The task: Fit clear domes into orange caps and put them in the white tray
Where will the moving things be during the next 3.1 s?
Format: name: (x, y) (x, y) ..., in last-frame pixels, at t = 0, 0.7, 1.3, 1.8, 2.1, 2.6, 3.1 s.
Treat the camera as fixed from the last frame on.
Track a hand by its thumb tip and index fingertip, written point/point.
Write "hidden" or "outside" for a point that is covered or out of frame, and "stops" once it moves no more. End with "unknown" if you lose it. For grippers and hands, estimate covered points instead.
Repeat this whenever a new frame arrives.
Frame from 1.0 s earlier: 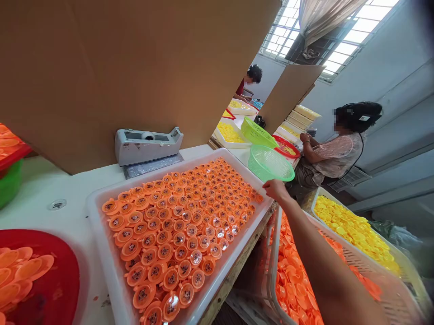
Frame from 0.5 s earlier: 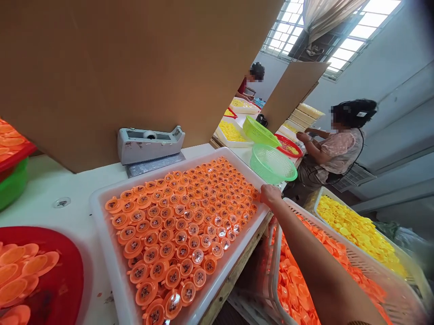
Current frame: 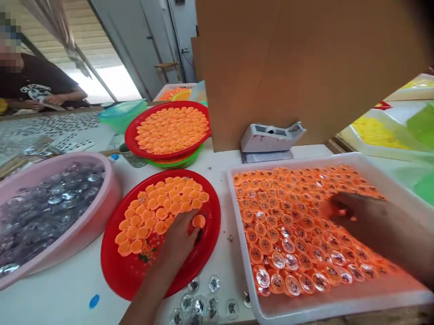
orange plastic cap: (330, 209) (209, 213) stops
orange plastic cap: hidden (163, 249) (174, 266) (181, 269) (182, 272) (197, 267) (211, 262)
clear plastic dome: hidden hidden hidden (205, 290) (193, 280) (204, 271) (213, 262)
left hand: (194, 224)/(198, 211) (169, 248)/(168, 241) (167, 253)/(175, 250) (179, 260)/(184, 251) (181, 260)/(188, 251) unknown
right hand: (321, 211)/(319, 213) (212, 232)/(205, 232) (224, 294)/(210, 293) (202, 290)/(204, 287) (197, 281)/(198, 268) unknown

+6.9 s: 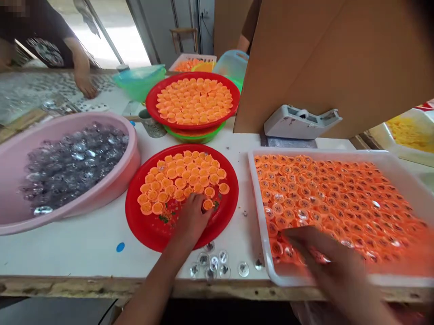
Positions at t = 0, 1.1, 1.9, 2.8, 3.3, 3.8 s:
orange plastic cap: (208, 205) (208, 221) (202, 221) (205, 218) (217, 231) (222, 226)
clear plastic dome: hidden hidden hidden (223, 242) (225, 232) (224, 227)
left hand: (211, 207)/(209, 202) (205, 213)/(209, 209) (200, 209)/(203, 209) (207, 212)/(209, 208) (218, 229)/(221, 222) (227, 234)/(229, 218)
right hand: (272, 247)/(260, 243) (242, 270)/(225, 272) (226, 267)/(219, 278) (221, 250)/(219, 248) (227, 232)/(225, 231) (228, 230)/(230, 232)

